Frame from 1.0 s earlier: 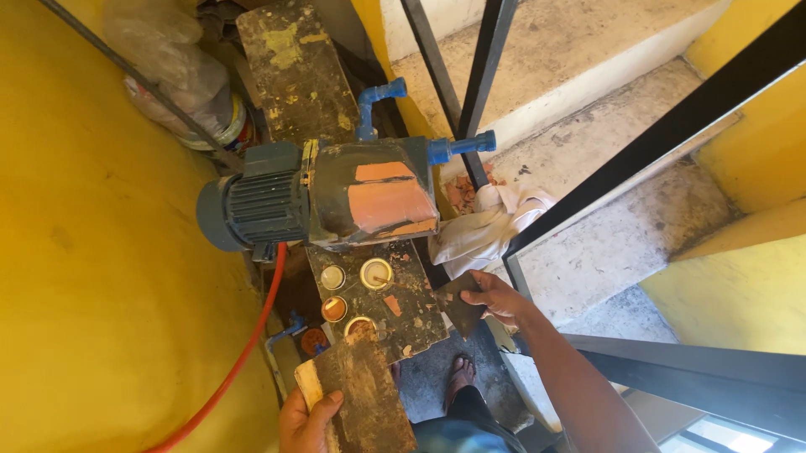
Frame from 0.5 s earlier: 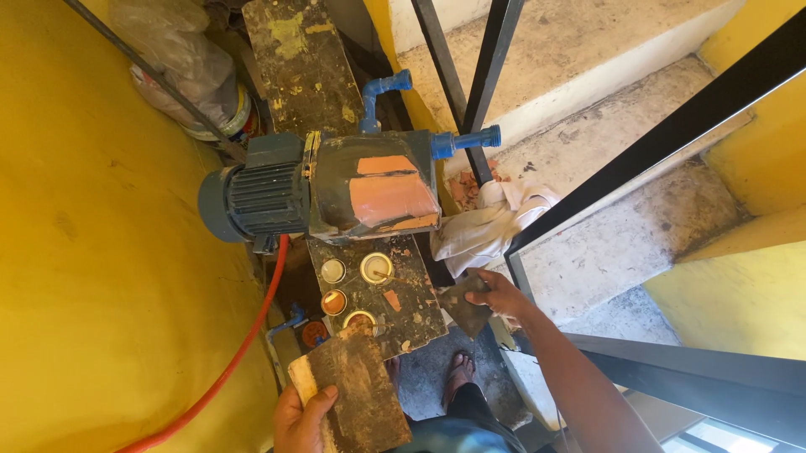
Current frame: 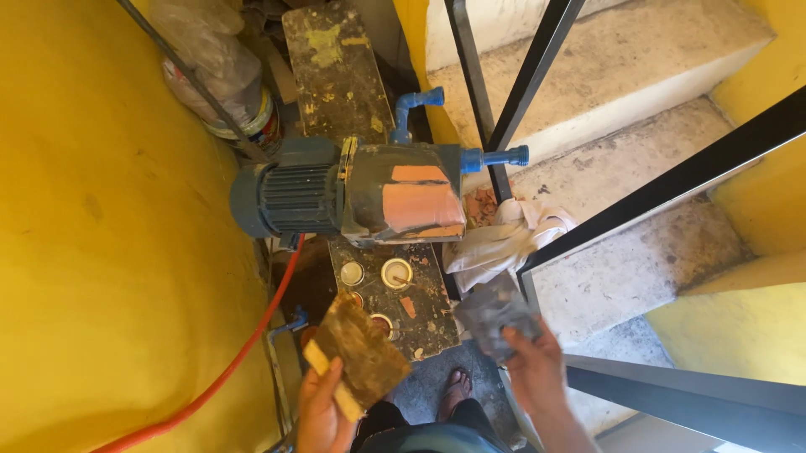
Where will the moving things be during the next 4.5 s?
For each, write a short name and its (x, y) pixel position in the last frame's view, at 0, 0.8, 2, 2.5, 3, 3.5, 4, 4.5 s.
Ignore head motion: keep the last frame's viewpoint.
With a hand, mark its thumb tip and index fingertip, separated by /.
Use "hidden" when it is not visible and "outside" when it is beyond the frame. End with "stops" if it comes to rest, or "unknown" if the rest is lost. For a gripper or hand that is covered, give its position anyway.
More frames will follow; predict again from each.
wide scraper with wooden handle: (355, 356) (289, 333) (295, 331) (297, 333) (283, 334) (302, 335) (319, 340) (342, 361)
flat metal putty blade: (495, 316) (294, 285) (291, 285) (294, 286) (283, 287) (289, 291) (303, 292) (329, 288)
thin mixing stick: (401, 278) (401, 278) (391, 268) (402, 271) (392, 282) (385, 285) (384, 289) (365, 297)
small white jar of beige paste: (397, 273) (397, 273) (397, 273) (397, 273) (381, 289) (369, 291) (369, 291) hidden
left hand: (336, 364)/(344, 343) (269, 345)/(271, 319) (277, 341)/(281, 325) (278, 344)/(284, 327) (265, 344)/(270, 329) (287, 343)/(297, 330) (300, 343)/(307, 329) (319, 357)/(331, 331)
right hand: (509, 332)/(517, 311) (418, 299)/(431, 275) (400, 272)/(401, 263) (403, 266)/(411, 265) (399, 268)/(401, 280) (385, 282)/(392, 279) (388, 274)/(398, 279) (366, 309)/(367, 304)

